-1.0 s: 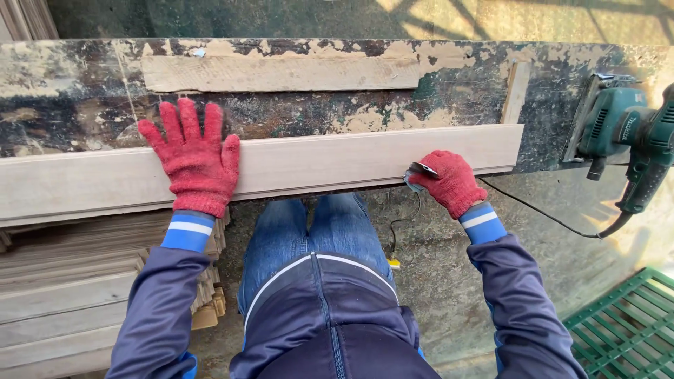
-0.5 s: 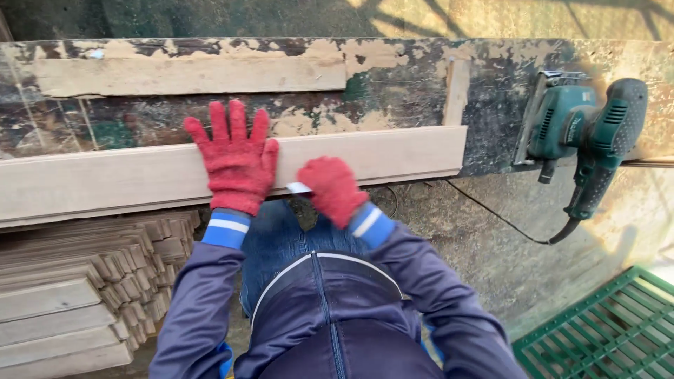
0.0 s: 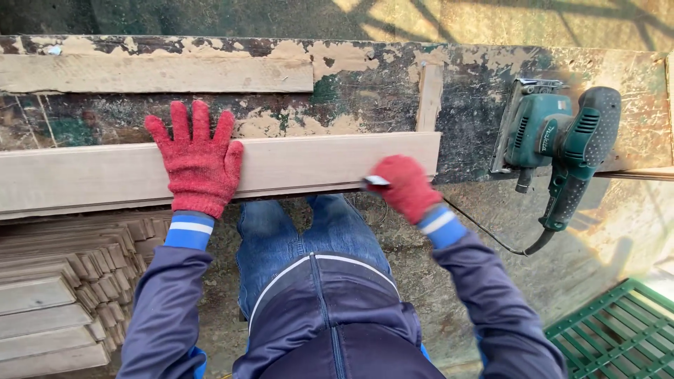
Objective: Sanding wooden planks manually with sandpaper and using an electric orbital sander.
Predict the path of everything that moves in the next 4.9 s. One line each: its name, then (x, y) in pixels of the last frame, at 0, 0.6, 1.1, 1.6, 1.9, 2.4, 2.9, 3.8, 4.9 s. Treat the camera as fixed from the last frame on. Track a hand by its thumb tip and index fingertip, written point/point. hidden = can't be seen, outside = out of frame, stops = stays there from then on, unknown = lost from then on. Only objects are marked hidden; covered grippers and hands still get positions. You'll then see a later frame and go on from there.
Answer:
long pale wooden plank: (158, 175) (163, 175) (160, 191) (68, 208) (117, 213) (110, 160) (104, 117) (152, 184) (125, 173)
folded piece of sandpaper: (376, 182) (400, 181) (457, 175) (403, 223) (416, 225) (428, 214) (477, 203) (255, 197) outside
left hand: (242, 144)/(229, 115) (241, 147)/(227, 113) (259, 188)/(233, 134) (243, 188)/(220, 171) (245, 194)/(229, 185) unknown
right hand: (358, 181)/(378, 180) (386, 178)/(405, 180) (448, 180)/(458, 185) (391, 226)/(410, 224) (399, 226)/(419, 230) (409, 215)/(428, 218) (460, 201)/(476, 199) (250, 210)/(249, 195) outside

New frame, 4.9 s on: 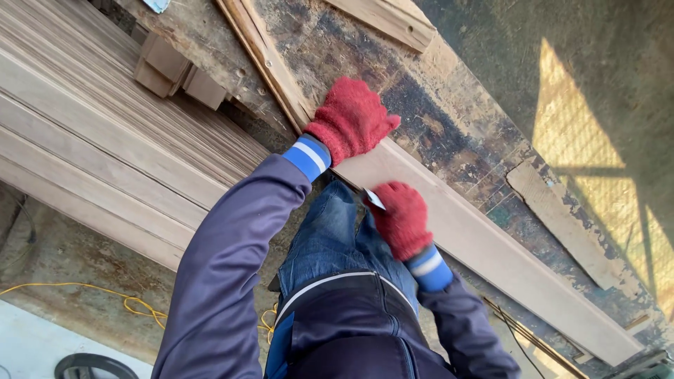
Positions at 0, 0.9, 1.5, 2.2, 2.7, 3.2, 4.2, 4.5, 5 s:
long pale wooden plank: (479, 240) (472, 236) (476, 241) (468, 236) (483, 243) (488, 247) (490, 251) (491, 248) (515, 265)
folded piece of sandpaper: (374, 199) (339, 181) (343, 185) (399, 219) (458, 255) (503, 288) (426, 238) (456, 256) (528, 306)
left hand: (396, 118)/(368, 118) (395, 114)/(368, 113) (394, 114)/(369, 112) (390, 110)/(362, 109) (440, 164)/(450, 130) (445, 169)/(455, 137) (442, 170)/(446, 138) (444, 169)/(450, 138) (476, 197)/(542, 201)
right hand: (359, 198)/(370, 197) (349, 183)/(352, 178) (362, 191)/(362, 186) (398, 220)/(404, 214) (451, 255)/(459, 256) (496, 285)/(502, 283) (431, 240)/(438, 240) (456, 258)/(462, 254) (522, 309)/(531, 308)

